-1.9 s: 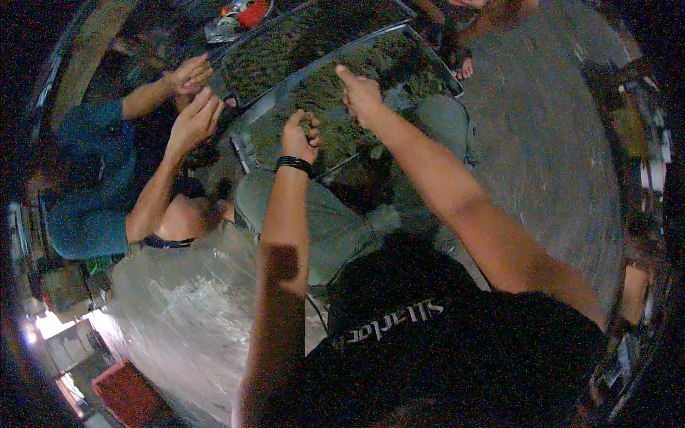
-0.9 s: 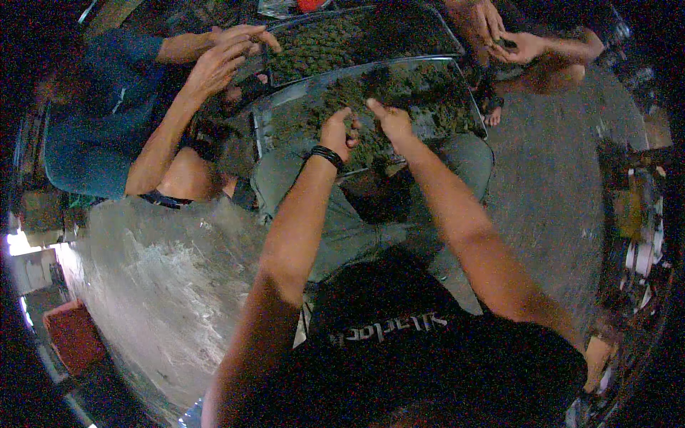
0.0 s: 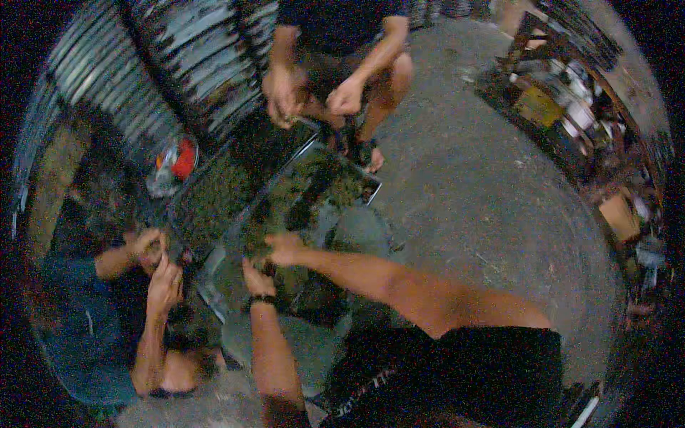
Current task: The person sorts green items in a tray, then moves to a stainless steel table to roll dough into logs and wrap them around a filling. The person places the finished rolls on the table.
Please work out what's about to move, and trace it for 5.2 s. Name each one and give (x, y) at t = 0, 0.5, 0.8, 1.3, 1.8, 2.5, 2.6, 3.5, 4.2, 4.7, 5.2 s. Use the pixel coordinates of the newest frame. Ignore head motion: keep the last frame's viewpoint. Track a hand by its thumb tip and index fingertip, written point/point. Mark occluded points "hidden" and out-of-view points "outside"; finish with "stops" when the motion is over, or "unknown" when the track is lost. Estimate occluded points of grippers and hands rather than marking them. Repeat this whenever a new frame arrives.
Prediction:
green dough lump: (260, 264) (285, 256) (289, 257) (297, 259) (304, 261) hidden hidden hidden (307, 250) hidden hidden
left hand: (251, 256)/(252, 247) (268, 243)/(284, 241) (279, 253)/(289, 250) (306, 243)/(312, 243) (300, 254)/(305, 257) (300, 254)/(304, 257) (299, 255)/(302, 258) (305, 257)/(306, 259) (308, 250)/(307, 253) (316, 249)/(308, 249) (311, 253)/(304, 255)
right hand: (262, 260)/(267, 244) (285, 260)/(279, 241) (303, 243)/(297, 248) (325, 213)/(334, 224) (312, 220)/(315, 235) (308, 224)/(315, 234) (307, 224)/(312, 234) (309, 225)/(317, 237) (310, 220)/(310, 227) (313, 222)/(310, 225) (288, 194)/(285, 205)

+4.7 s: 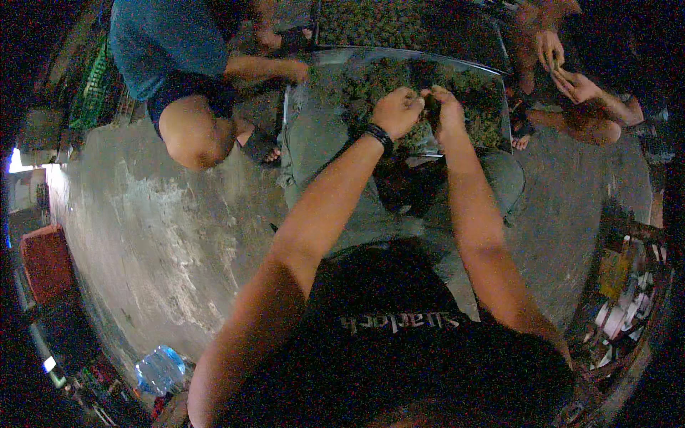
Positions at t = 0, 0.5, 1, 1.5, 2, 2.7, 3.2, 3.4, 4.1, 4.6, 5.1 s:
green dough lump: hidden hidden hidden hidden hidden (394, 89) (402, 94) (409, 103) (399, 97) (385, 106) (383, 102)
green dough portion: hidden hidden hidden (389, 151) (388, 146) (421, 76) (421, 93) (425, 92) (432, 93) (435, 94) (427, 93)
left hand: (422, 102)/(412, 97) (414, 101)/(404, 98) (427, 178)/(422, 177) (424, 190)/(423, 185) (411, 152)/(409, 149) (407, 93)/(389, 75) (413, 87)/(409, 90) (416, 84)/(414, 93) (407, 81)/(407, 83) (392, 89)/(391, 92) (391, 87)/(389, 89)
right hand: (436, 86)/(429, 86) (432, 52)/(420, 56) (422, 118)/(430, 119) (387, 153)/(390, 154) (389, 148)/(390, 147) (415, 77)/(416, 71) (413, 96)/(413, 90) (418, 95)/(415, 91) (442, 78)/(443, 93) (428, 90)/(431, 90) (454, 75)/(446, 93)

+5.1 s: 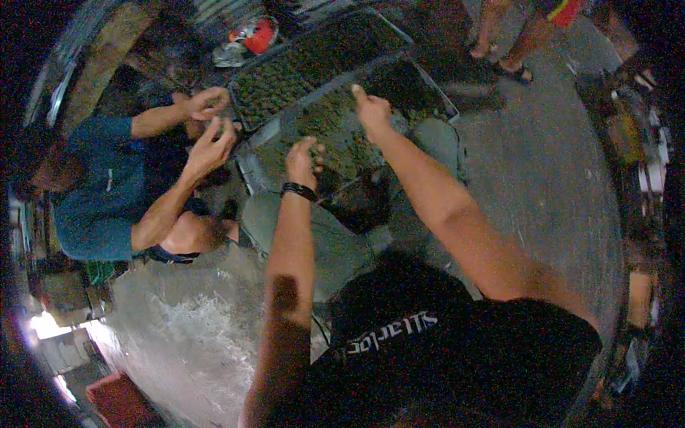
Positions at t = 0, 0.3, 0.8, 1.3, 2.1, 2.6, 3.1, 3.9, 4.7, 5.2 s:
green dough lump: (314, 154) (310, 160) (314, 160) (313, 162) (319, 170) (315, 173) (319, 181) stops
green dough portion: (347, 121) (341, 124) (360, 115) (354, 120) (343, 131) (340, 132) (343, 136) (340, 155) (320, 181) (320, 179)
left hand: (311, 139)/(312, 141) (306, 144)/(310, 146) (312, 143)/(314, 145) (311, 145)/(311, 147) (316, 153)/(318, 154) (313, 162)/(316, 164) (317, 165)/(319, 166) (319, 164)/(322, 169) (291, 170)/(311, 170) (309, 174)/(309, 178)
right hand: (354, 91)/(360, 109) (332, 132)/(340, 123) (351, 116)/(358, 113) (344, 106)/(350, 117) (336, 119)/(335, 122) (334, 116)/(335, 127) (337, 115)/(332, 121) (323, 139)/(335, 146) (323, 190)/(311, 180) (320, 188)/(308, 175)

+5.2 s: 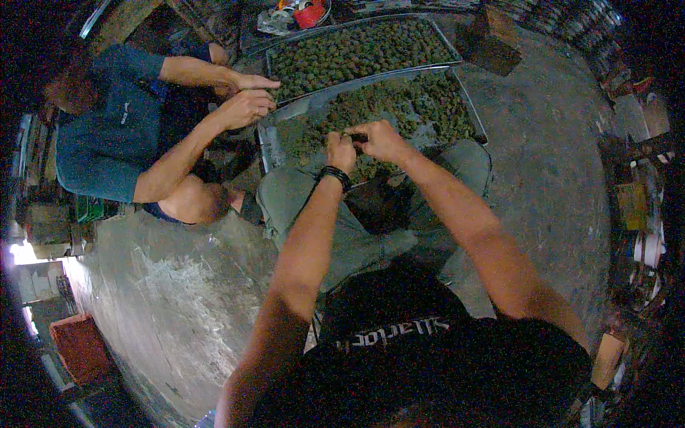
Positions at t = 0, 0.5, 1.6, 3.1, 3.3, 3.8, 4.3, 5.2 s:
green dough lump: (352, 143) (344, 133) (341, 132) (339, 144) (333, 135) (347, 154) (348, 167) (338, 138)
green dough portion: (360, 138) (371, 123) (378, 126) (367, 139) (379, 108) (384, 149) (387, 155) (391, 127)
left hand: (345, 135)/(342, 140) (335, 121)/(340, 122) (329, 112)/(343, 128) (326, 122)/(338, 137) (321, 105)/(335, 124) (329, 127)/(346, 144) (330, 136)/(345, 153) (321, 115)/(337, 130)
right hand: (358, 147)/(348, 132) (364, 114)/(360, 116) (371, 105)/(374, 117) (370, 115)/(361, 128) (377, 78)/(371, 101) (389, 120)/(379, 133) (390, 128)/(380, 141) (398, 98)/(384, 116)

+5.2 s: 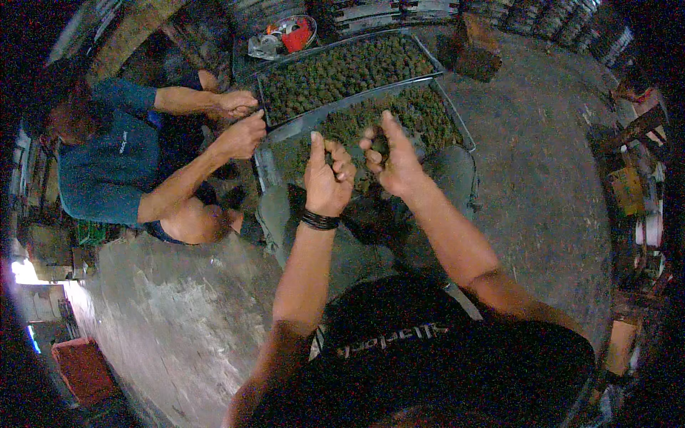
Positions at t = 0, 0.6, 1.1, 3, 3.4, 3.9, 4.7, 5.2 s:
green dough lump: (330, 158) (336, 166) (330, 86) hidden hidden hidden hidden hidden
green dough portion: (380, 144) (376, 147) (380, 88) hidden hidden hidden hidden hidden
green dough clump: hidden hidden hidden (415, 155) (381, 180) hidden hidden (368, 77)
left hand: (313, 137)/(329, 150) (322, 148)/(337, 156) (304, 85)/(320, 89) (375, 146)/(386, 118) (385, 153)/(378, 123) (379, 130)/(371, 126) (353, 113)/(341, 107) (332, 84)/(355, 93)
right hand: (386, 116)/(373, 135) (377, 127)/(370, 143) (391, 79)/(381, 81) (414, 159)/(420, 143) (375, 182)/(379, 169) (361, 159)/(356, 151) (366, 76)/(360, 77) (360, 79)/(359, 73)

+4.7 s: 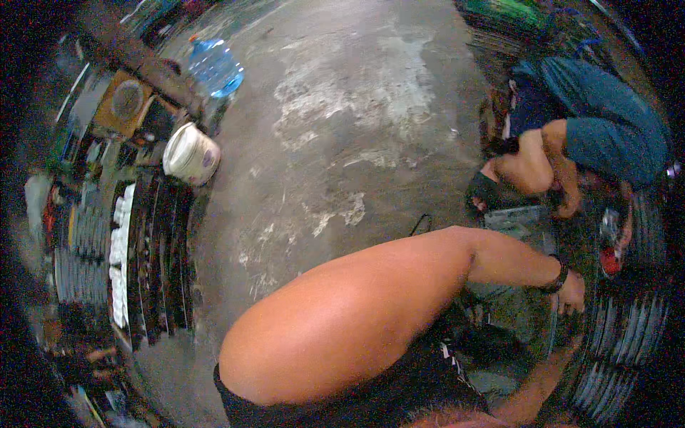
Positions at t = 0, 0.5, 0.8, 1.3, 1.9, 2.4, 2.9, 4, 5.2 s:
green dough clump: hidden (583, 326) (583, 323) (584, 316) (599, 304) (585, 305) (566, 309) (572, 310) (558, 279)
left hand: (566, 311)/(570, 299) (587, 295)/(573, 310) (592, 315)/(582, 322) (592, 304)/(584, 309) (616, 296)/(604, 304) (600, 300)/(591, 308) (577, 305)/(574, 306) (591, 305)/(579, 307) (570, 276)/(564, 280)
right hand: (575, 316)/(574, 309) (584, 319)/(587, 319) (580, 326)/(590, 321) (585, 322)/(589, 317) (609, 332)/(601, 335) (597, 329)/(593, 334) (569, 336)/(569, 338) (585, 335)/(574, 348) (590, 365)/(575, 367)

